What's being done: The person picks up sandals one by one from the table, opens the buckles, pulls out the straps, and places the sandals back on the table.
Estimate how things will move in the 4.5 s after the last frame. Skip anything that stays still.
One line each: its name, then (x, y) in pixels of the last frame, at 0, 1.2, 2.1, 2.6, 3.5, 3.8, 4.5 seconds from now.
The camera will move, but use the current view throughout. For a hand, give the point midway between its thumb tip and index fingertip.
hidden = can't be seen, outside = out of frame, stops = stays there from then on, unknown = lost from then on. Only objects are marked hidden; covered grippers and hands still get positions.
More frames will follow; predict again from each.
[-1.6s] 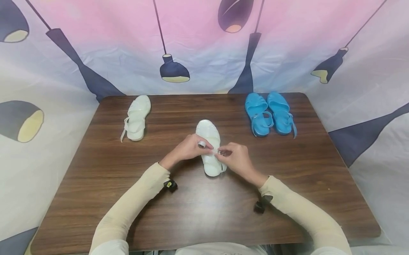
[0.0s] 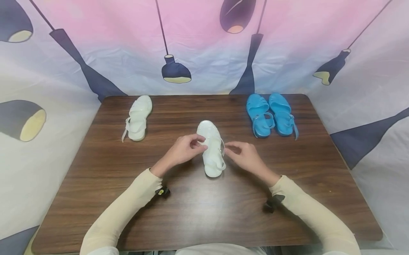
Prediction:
white sandal: (212, 149) (211, 148) (205, 133) (196, 121) (171, 111) (165, 111) (162, 116)
left hand: (201, 144) (202, 158) (196, 141) (185, 129) (138, 107) (124, 111) (122, 117)
right hand: (219, 148) (213, 153) (209, 137) (199, 125) (173, 113) (166, 112) (162, 116)

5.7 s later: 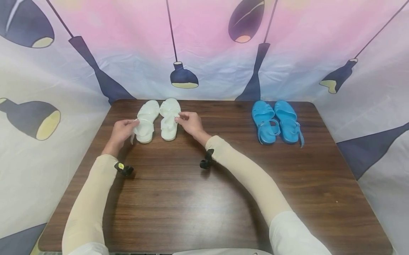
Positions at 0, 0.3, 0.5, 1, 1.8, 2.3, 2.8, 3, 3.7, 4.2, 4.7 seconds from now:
white sandal: (146, 121) (144, 120) (143, 115) (152, 110) (181, 119) (202, 128) (217, 141) (219, 145) (221, 155) stops
left hand: (131, 121) (128, 118) (127, 113) (134, 111) (166, 122) (188, 132) (203, 146) (205, 150) (208, 159) (204, 161) (204, 167)
right hand: (171, 115) (170, 109) (162, 108) (151, 111) (179, 123) (202, 133) (217, 148) (218, 152) (220, 162) (219, 153) (206, 157)

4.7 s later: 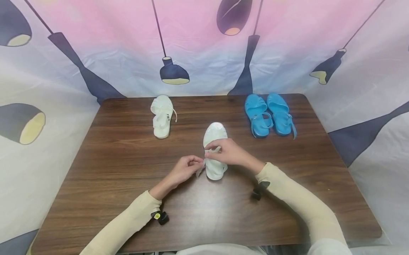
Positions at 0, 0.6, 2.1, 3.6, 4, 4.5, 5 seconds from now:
right hand: (200, 153) (201, 158) (199, 160) stops

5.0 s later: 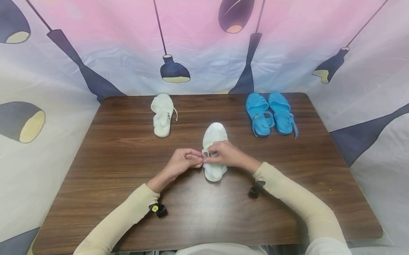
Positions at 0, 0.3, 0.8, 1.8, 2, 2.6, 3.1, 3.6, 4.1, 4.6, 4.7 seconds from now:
left hand: (197, 159) (199, 158) (198, 149) (198, 157) (204, 155) (205, 159) stops
right hand: (200, 161) (200, 161) (202, 162) (205, 152) (206, 152) (206, 157) (211, 155) (204, 155) (209, 154) (208, 149) (204, 153)

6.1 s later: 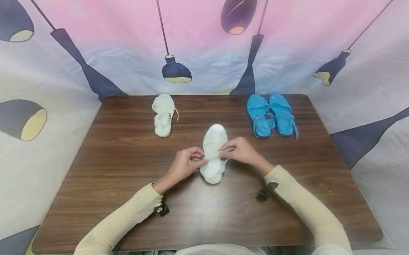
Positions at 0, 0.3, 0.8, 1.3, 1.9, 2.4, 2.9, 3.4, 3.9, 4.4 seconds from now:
white sandal: (214, 154) (214, 154) (214, 154) (213, 154) (214, 154) (214, 154) (212, 147) (203, 135) (184, 122) (151, 111)
left hand: (201, 160) (201, 159) (201, 158) (200, 158) (202, 159) (203, 160) (199, 153) (187, 140) (166, 127) (135, 116)
right hand: (214, 154) (219, 149) (202, 141) (207, 142) (217, 160) (214, 161) (213, 155) (205, 142) (193, 120) (174, 112)

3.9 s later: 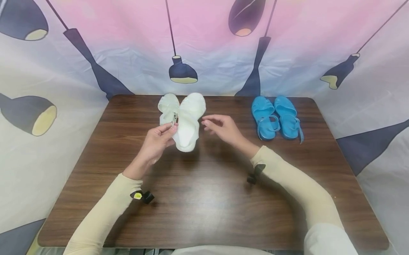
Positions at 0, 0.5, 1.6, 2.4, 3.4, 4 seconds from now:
white sandal: (189, 122) (156, 110) (143, 113) (146, 114) stops
left hand: (171, 126) (141, 115) (126, 114) (131, 114) (191, 106) (242, 114)
right hand: (198, 121) (179, 112) (166, 116) (167, 115) (232, 103) (269, 111)

